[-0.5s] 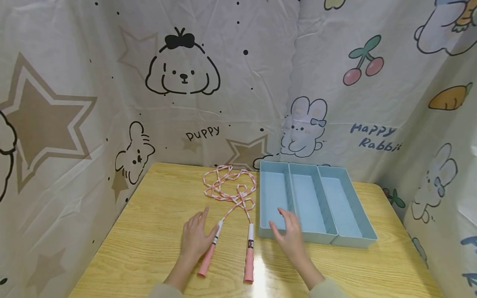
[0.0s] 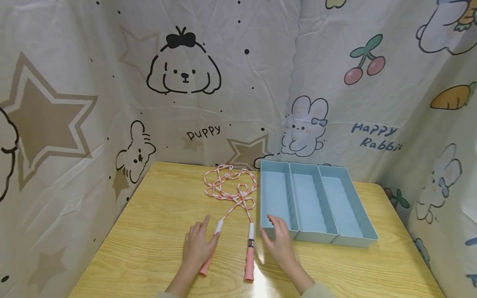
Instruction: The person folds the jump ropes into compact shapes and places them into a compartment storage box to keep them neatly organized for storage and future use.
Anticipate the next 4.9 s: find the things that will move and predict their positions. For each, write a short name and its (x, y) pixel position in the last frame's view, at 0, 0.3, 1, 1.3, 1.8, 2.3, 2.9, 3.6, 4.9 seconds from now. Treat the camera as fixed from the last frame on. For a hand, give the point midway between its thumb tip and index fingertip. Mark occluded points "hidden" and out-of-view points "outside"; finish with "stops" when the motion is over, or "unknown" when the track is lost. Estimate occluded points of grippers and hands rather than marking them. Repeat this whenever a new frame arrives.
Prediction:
left hand: (215, 222) (216, 225) (216, 230) (216, 232) (216, 236) (216, 237) (216, 238) (215, 237) (226, 233)
right hand: (263, 221) (258, 223) (252, 230) (252, 232) (251, 231) (251, 231) (250, 233) (246, 231) (241, 226)

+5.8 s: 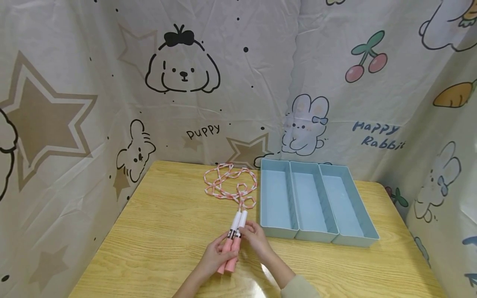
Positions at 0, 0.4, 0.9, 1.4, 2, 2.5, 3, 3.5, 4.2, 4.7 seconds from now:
pink and white jump rope: (241, 212) (245, 215) (247, 217) (247, 216) (247, 216) (248, 215) (247, 215) (248, 215) (251, 216) (245, 211)
left hand: (234, 238) (237, 240) (241, 251) (242, 251) (241, 247) (240, 248) (240, 248) (240, 249) (241, 251) (237, 244)
right hand: (241, 222) (240, 214) (241, 209) (243, 206) (244, 204) (243, 205) (258, 208) (257, 204) (253, 209) (251, 213)

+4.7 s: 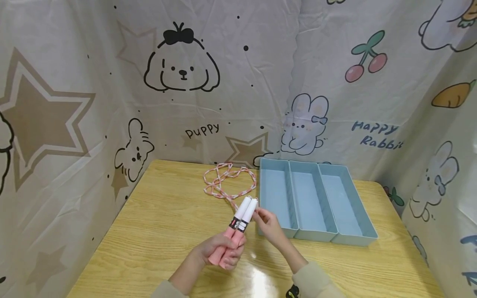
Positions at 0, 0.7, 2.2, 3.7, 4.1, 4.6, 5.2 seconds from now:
pink and white jump rope: (245, 211) (236, 204) (226, 200) (226, 201) (226, 201) (226, 203) (228, 205)
left hand: (238, 244) (231, 233) (222, 218) (214, 208) (216, 207) (219, 210) (225, 217)
right hand: (251, 212) (250, 218) (250, 223) (255, 226) stops

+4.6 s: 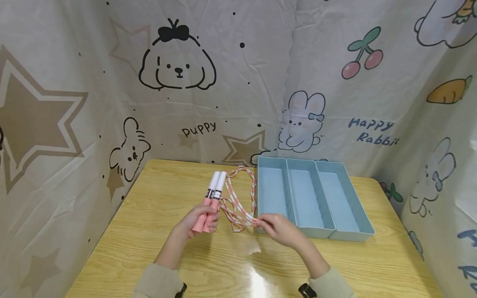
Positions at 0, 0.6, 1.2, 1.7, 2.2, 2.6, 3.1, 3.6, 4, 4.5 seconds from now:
pink and white jump rope: (224, 202) (226, 204) (228, 213) (232, 220) (237, 227) (239, 231) (241, 232) stops
left hand: (217, 209) (223, 216) (223, 226) (226, 234) (230, 240) (235, 243) (239, 240) (240, 241) (239, 242) (236, 244)
right hand: (255, 223) (253, 222) (248, 221) (246, 217) (240, 215) stops

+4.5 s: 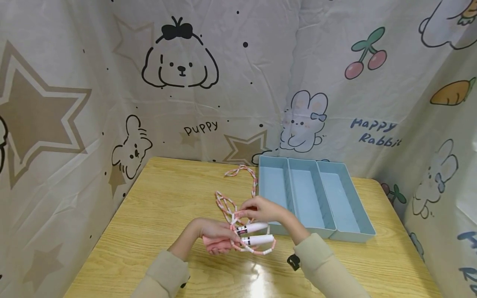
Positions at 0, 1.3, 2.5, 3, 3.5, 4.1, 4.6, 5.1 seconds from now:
pink and white jump rope: (241, 234) (237, 217) (231, 207) (230, 205) (228, 202) (227, 202) (232, 208) (236, 217)
left hand: (237, 243) (232, 224) (230, 211) (228, 209) (227, 204) (224, 203) (227, 212) (229, 224)
right hand: (239, 215) (248, 222) (246, 223) (247, 220) (251, 223) (254, 218) (252, 212) (249, 209)

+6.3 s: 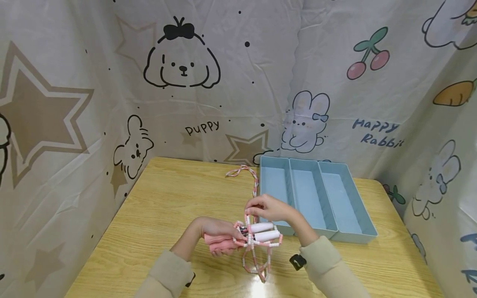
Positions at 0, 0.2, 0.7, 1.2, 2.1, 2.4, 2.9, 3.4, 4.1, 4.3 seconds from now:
pink and white jump rope: (247, 234) (248, 234) (247, 229) (243, 221) (233, 207) (231, 204) (230, 202) (229, 199) (231, 203) (232, 206)
left hand: (242, 242) (243, 242) (240, 237) (237, 229) (228, 213) (226, 211) (225, 209) (224, 205) (226, 209) (228, 212)

